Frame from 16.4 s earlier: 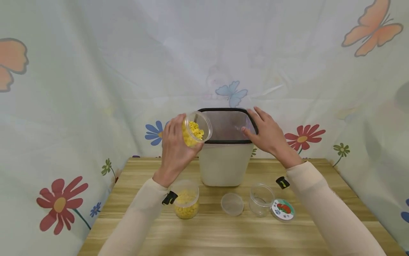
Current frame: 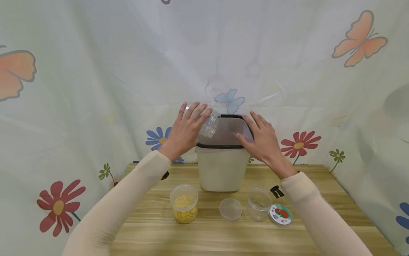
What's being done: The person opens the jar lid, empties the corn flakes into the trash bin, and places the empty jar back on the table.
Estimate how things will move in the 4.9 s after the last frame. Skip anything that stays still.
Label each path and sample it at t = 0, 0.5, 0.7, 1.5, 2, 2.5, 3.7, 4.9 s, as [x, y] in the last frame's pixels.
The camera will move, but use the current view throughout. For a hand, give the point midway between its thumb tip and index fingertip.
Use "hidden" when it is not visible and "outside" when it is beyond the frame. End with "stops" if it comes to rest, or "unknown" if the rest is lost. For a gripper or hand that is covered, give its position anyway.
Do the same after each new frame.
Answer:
clear plastic jar: [206, 121] [210, 129] [211, 133] [214, 154] [209, 165] [211, 177] [219, 198] [219, 205]
left hand: [207, 121] [209, 127] [209, 130] [212, 153] [208, 164] [211, 175] [218, 196] [220, 205]
right hand: [242, 125] [243, 132] [243, 135] [241, 151] [242, 163] [241, 172] [240, 192] [239, 197]

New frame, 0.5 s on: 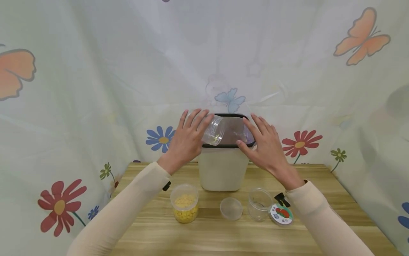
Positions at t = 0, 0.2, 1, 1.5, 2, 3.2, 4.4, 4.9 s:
clear plastic jar: [210, 129] [211, 132] [214, 154] [209, 164] [212, 176] [219, 198] [219, 205] [220, 204]
left hand: [209, 126] [209, 129] [212, 152] [208, 163] [211, 175] [219, 196] [220, 204] [221, 203]
right hand: [243, 131] [243, 134] [241, 150] [242, 163] [241, 172] [240, 192] [239, 197] [239, 196]

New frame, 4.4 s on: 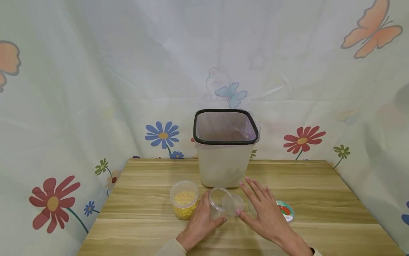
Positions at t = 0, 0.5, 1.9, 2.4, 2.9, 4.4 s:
left hand: [221, 202] [221, 201] [225, 195] [224, 191] [222, 188] [193, 187]

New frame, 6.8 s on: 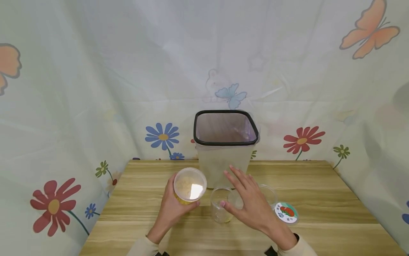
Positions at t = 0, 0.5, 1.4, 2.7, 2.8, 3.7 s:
lidded plastic tub of corn flakes: [189, 187] [199, 183] [212, 182] [217, 184] stops
left hand: [193, 185] [203, 183] [220, 180] [224, 182] stops
right hand: [225, 185] [224, 180] [219, 176] [222, 178] [222, 181] [226, 179]

